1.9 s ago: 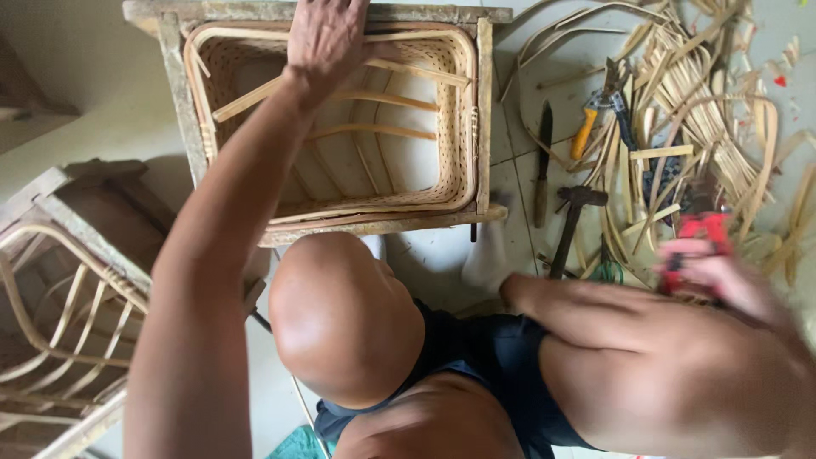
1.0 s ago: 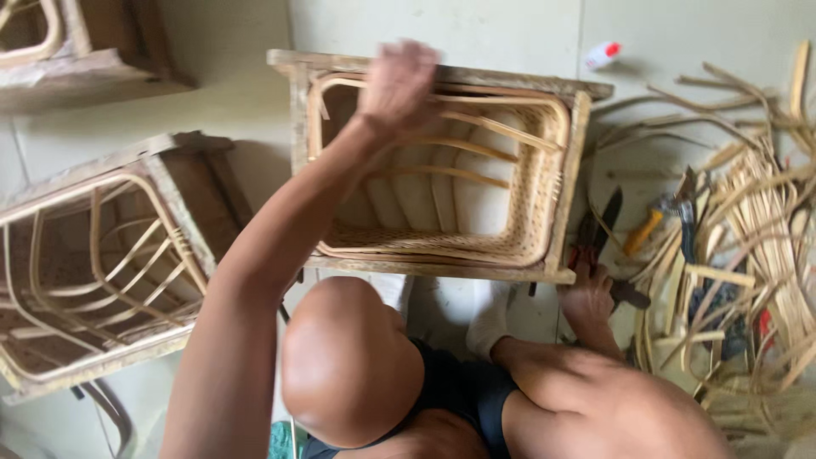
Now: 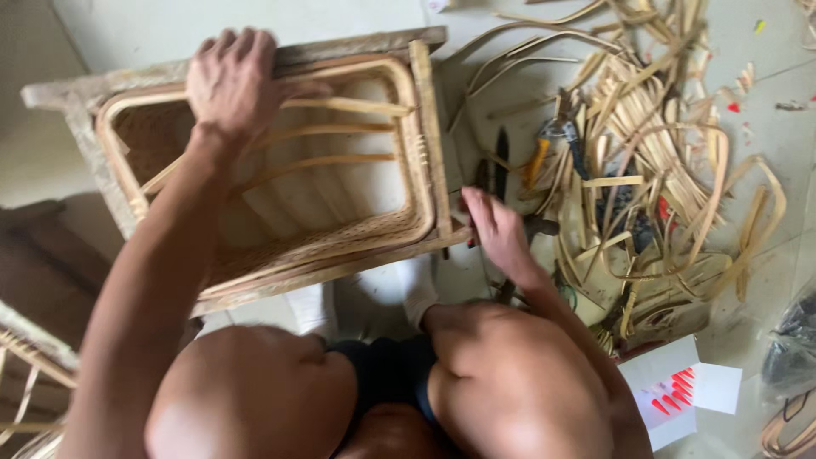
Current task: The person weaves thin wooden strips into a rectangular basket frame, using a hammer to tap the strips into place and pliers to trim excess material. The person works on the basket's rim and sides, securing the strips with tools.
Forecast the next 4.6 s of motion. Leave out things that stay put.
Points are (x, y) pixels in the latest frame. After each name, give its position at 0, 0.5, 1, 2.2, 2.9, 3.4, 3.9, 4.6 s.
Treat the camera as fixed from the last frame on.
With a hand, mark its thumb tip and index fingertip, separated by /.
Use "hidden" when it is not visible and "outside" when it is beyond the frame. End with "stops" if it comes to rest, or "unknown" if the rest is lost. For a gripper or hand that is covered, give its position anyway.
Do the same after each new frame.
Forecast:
long bent wooden strip: hidden hidden hidden (319, 147) (244, 131) (305, 157) (262, 154) (272, 125)
left hand: (321, 99)/(259, 58) (173, 196)/(120, 167) (153, 257)/(123, 248) (155, 254)/(102, 245) (154, 252)/(97, 241) (154, 258)/(126, 231) (174, 250)/(135, 240) (326, 282)/(307, 232)
right hand: (470, 205)/(469, 191) (484, 81)/(470, 67) (451, 63)/(435, 45) (109, 188)/(126, 187) (145, 233)/(128, 229) (166, 232)/(158, 230) (222, 205)/(209, 177) (410, 169)/(416, 153)

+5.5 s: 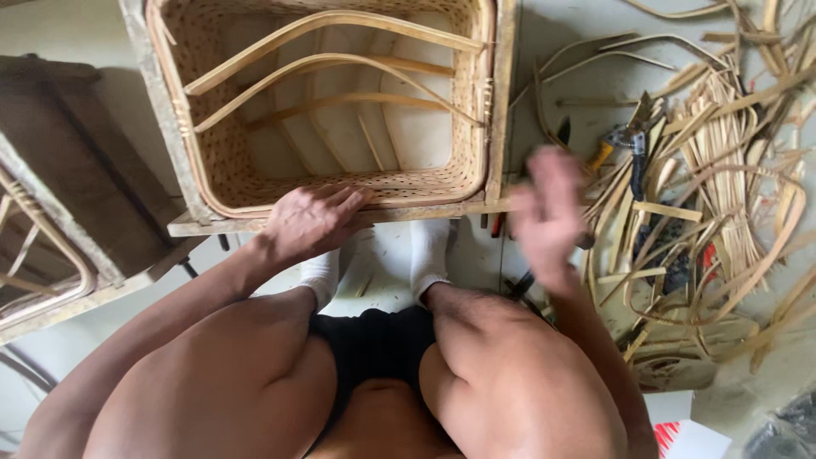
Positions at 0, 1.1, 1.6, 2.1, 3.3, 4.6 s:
claw hammer: (542, 265) (512, 233) (479, 200) (491, 193) (496, 203) (136, 194)
left hand: (358, 227)/(365, 188) (425, 193)/(426, 185) (420, 191)/(420, 188) (422, 187)/(423, 183) (360, 211)/(366, 192) (364, 210)/(366, 188)
right hand: (520, 187)/(532, 169) (515, 256)/(520, 234) (490, 231)/(491, 207) (502, 226)/(503, 202) (506, 234)/(509, 226) (212, 204)/(187, 168)

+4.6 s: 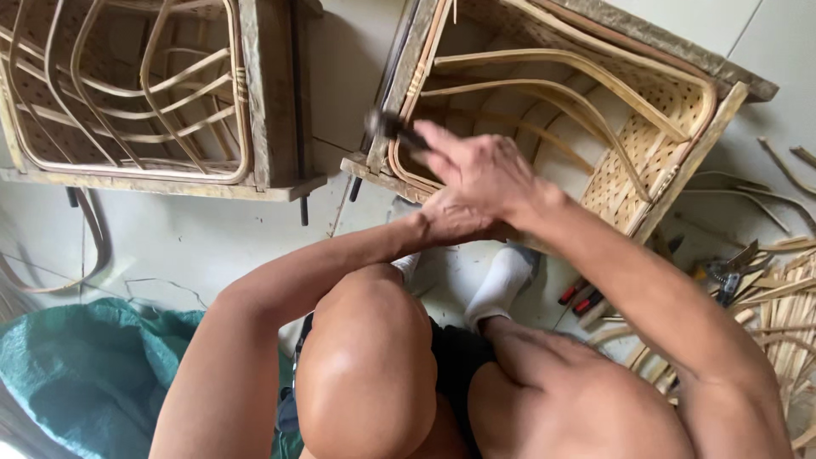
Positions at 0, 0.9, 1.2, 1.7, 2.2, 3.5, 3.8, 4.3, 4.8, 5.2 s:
claw hammer: (402, 133) (696, 267) (598, 196) (664, 329) (616, 343) (591, 315) stops
long bent wooden strip: hidden hidden hidden hidden hidden hidden (574, 109) (510, 112) (510, 118) (488, 94)
left hand: (485, 227)/(494, 208) (469, 195)/(482, 142) (423, 152)/(395, 107) (480, 223)/(501, 167) (496, 249)/(525, 201) (369, 111)/(338, 81) (367, 123)/(345, 81) (370, 121)/(348, 84) (373, 121)/(349, 80) (373, 124)/(371, 97)
right hand: (425, 166)/(419, 128) (662, 296)/(649, 308) (592, 239)/(590, 227) (627, 332)/(636, 328) (584, 347)/(589, 348) unknown

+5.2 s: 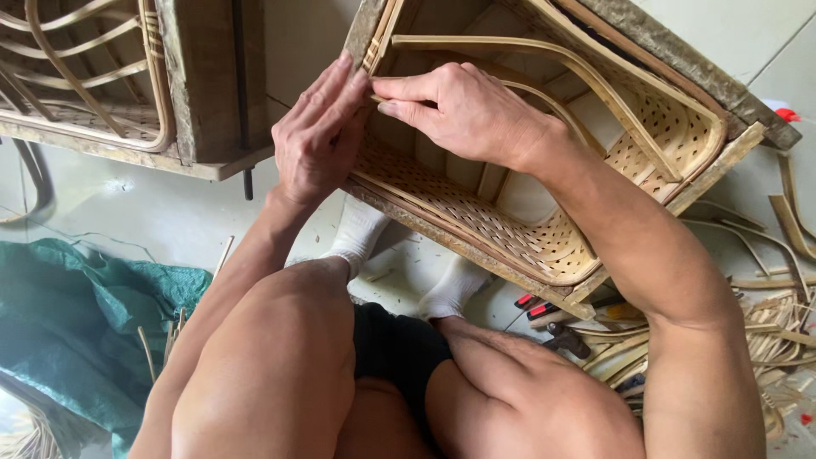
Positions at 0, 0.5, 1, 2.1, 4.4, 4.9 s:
long bent wooden strip: (510, 89) (528, 87) (523, 72) (558, 113) stops
left hand: (360, 106)/(359, 74) (362, 104)/(366, 81) (365, 90)/(373, 75) (469, 243)/(496, 211) (668, 79)/outside (658, 70)/outside
right hand: (390, 110)/(376, 82) (390, 108)/(374, 92) (391, 101)/(395, 93) outside (679, 140)/(706, 112) (712, 227)/(725, 202)

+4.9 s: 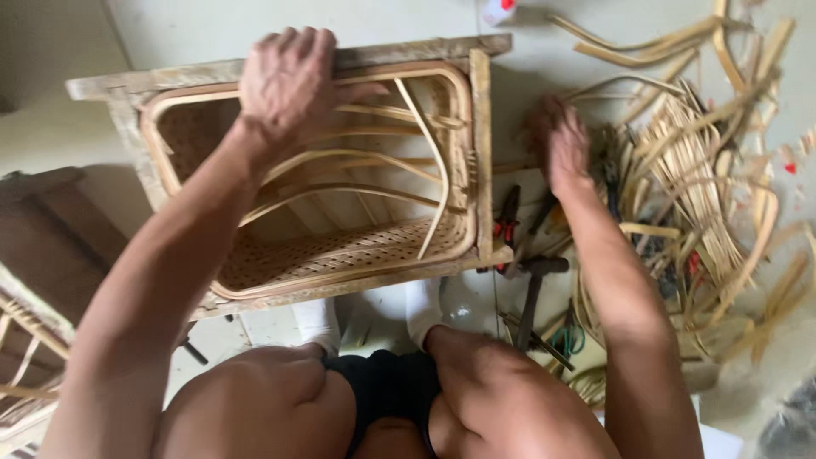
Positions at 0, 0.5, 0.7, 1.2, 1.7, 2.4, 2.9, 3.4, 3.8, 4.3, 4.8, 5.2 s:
knife with dark blade: (535, 223) (535, 223) (535, 223) (535, 223) (535, 223) (593, 215) (428, 310) (429, 293) (439, 276) (508, 215) (553, 174) (567, 196)
short bent wooden strip: hidden (514, 102) (399, 191) (395, 189) (550, 207) (540, 191) (540, 191) (540, 191) (540, 191) (556, 198) (575, 207) (592, 215)
right hand: (548, 125)/(539, 103) (553, 98)/(543, 68) (406, 109)/(399, 77) (403, 116)/(403, 84) (559, 160)/(570, 143) (601, 200)/(608, 193) (468, 303)/(440, 271) (467, 290)/(443, 258) (483, 291)/(454, 260) (634, 193)/(632, 185) (521, 178)/(531, 178) (654, 133)/(693, 103)

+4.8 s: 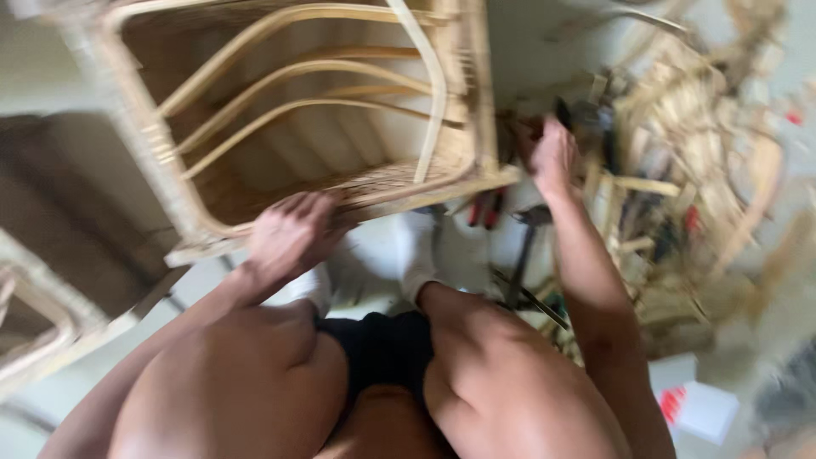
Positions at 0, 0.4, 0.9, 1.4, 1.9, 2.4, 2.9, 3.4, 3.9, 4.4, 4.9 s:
knife with dark blade: (561, 128) (576, 149) stops
short bent wooden strip: (584, 152) (603, 158) (393, 104) (394, 108) (393, 102) (411, 101) stops
short bent wooden strip: hidden hidden hidden hidden hidden hidden hidden (600, 2) (409, 116) (354, 106) (374, 116)
left hand: (350, 228)/(334, 199) (348, 240)/(336, 207) (344, 242)/(339, 204) (335, 78)/(324, 23) (335, 17)/outside (346, 10)/outside (325, 3)/outside (338, 13)/outside (327, 256)/(312, 202) (314, 254)/(307, 213) (297, 22)/outside
right hand: (526, 133)/(537, 133) (676, 65)/(723, 25) (384, 20)/outside (368, 39)/(363, 9) (364, 38)/(365, 10) (549, 53)/(546, 28) (597, 63)/(587, 49) outside (424, 3)/outside (331, 39)/outside (334, 47)/(333, 15)

